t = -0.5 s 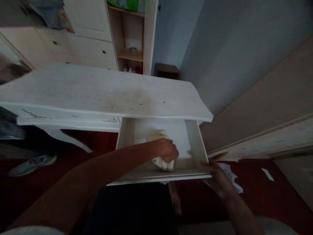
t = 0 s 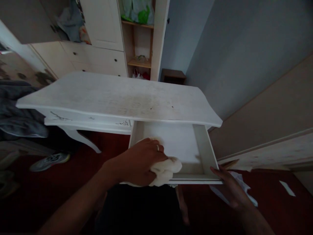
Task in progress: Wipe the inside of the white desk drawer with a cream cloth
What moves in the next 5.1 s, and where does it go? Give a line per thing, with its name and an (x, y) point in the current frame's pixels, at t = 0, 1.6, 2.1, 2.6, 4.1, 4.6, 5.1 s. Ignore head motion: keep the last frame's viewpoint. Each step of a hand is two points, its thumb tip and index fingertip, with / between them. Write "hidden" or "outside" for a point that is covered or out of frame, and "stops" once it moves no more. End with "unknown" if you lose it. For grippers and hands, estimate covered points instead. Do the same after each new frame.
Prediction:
cream cloth: (164, 171) (128, 137) (123, 155) (124, 159) hidden (150, 175) (217, 200)
left hand: (150, 169)/(163, 163) (125, 129)/(127, 125) (121, 145)/(125, 148) (119, 146)/(120, 156) unknown
right hand: (209, 168)/(207, 163) (176, 192)/(175, 185) (173, 185)/(176, 177) (173, 185)/(175, 181) (174, 185)/(175, 182) (178, 186)/(176, 186) (189, 208)/(194, 211)

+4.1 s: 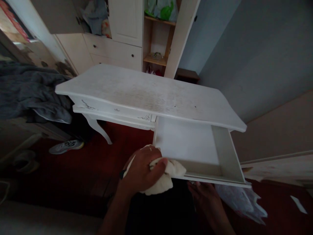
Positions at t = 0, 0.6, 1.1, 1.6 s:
cream cloth: hidden (173, 168) (265, 197) (266, 199)
right hand: (197, 181)/(195, 178) (204, 182)/(198, 182) (213, 204)/(216, 208) (216, 214)/(224, 201)

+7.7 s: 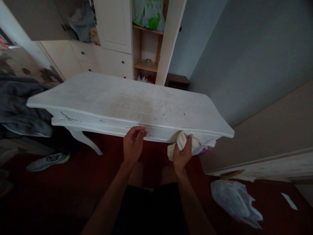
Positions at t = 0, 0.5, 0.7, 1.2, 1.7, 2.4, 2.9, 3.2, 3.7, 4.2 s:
cream cloth: (182, 144) (186, 143) (187, 143) (153, 143) (145, 140) (181, 150) (188, 141) (170, 145) (167, 150) (179, 143)
left hand: (142, 130)/(144, 129) (144, 110)/(145, 106) (145, 110)/(144, 104) stops
right hand: (179, 143)/(186, 135) (174, 146)/(175, 134) (175, 146)/(178, 134) (156, 144)/(162, 134) (144, 141)/(149, 130) (191, 150)/(198, 148) (190, 137)/(196, 133) (175, 139)/(177, 135) (178, 143)/(178, 140) (179, 144)/(177, 133)

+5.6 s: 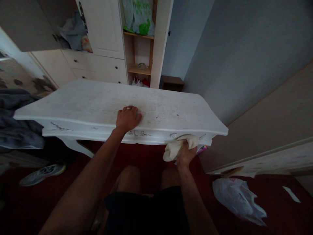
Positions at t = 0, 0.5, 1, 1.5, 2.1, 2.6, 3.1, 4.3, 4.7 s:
cream cloth: (178, 147) (139, 144) (144, 152) (144, 149) (138, 146) (160, 149) (149, 149) (211, 162) (238, 126)
right hand: (185, 140)/(189, 137) (149, 136)/(154, 134) (148, 145)/(154, 143) (144, 147)/(142, 137) (140, 140)/(136, 132) (166, 145)/(167, 141) (145, 147)/(140, 139) (217, 151)/(218, 150) (242, 115)/(252, 110)

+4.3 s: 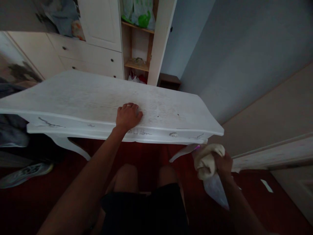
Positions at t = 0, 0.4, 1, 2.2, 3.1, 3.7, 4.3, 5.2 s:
cream cloth: (207, 161) (237, 128) (168, 106) (177, 111) (187, 121) (180, 120) (187, 117) (178, 111)
left hand: (141, 112)/(138, 109) (140, 112)/(137, 108) (140, 111)/(138, 109) (146, 106)/(148, 107) (177, 131)/(174, 108) (163, 90)/(162, 86) (179, 145)/(182, 114) (175, 102)/(171, 93)
right hand: (213, 151)/(214, 150) (243, 118)/(250, 114) (170, 118)/(173, 97) (193, 110)/(194, 111) (206, 132)/(203, 134) (205, 128)/(199, 123) (207, 111)/(198, 113) (185, 100)/(186, 97)

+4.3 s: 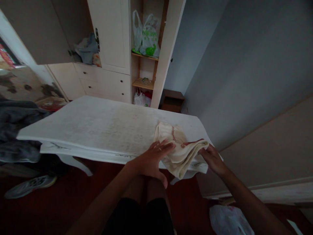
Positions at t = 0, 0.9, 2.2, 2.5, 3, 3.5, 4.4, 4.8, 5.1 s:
cream cloth: (179, 149) (174, 138) (171, 138) stops
white desk drawer: (169, 162) (169, 162) (169, 162) (169, 162) (169, 162) (169, 163) (174, 186) (173, 197) (173, 197)
left hand: (169, 180)/(175, 144) (170, 129)/(167, 120) (115, 123)/(117, 122) (123, 126)/(124, 125) stops
right hand: (197, 147)/(190, 145) (181, 126)/(184, 122) (198, 132)/(197, 132) (197, 134)/(197, 135) (178, 162)/(173, 167) (170, 159)/(167, 166) (179, 213)/(172, 230) (183, 234)/outside outside

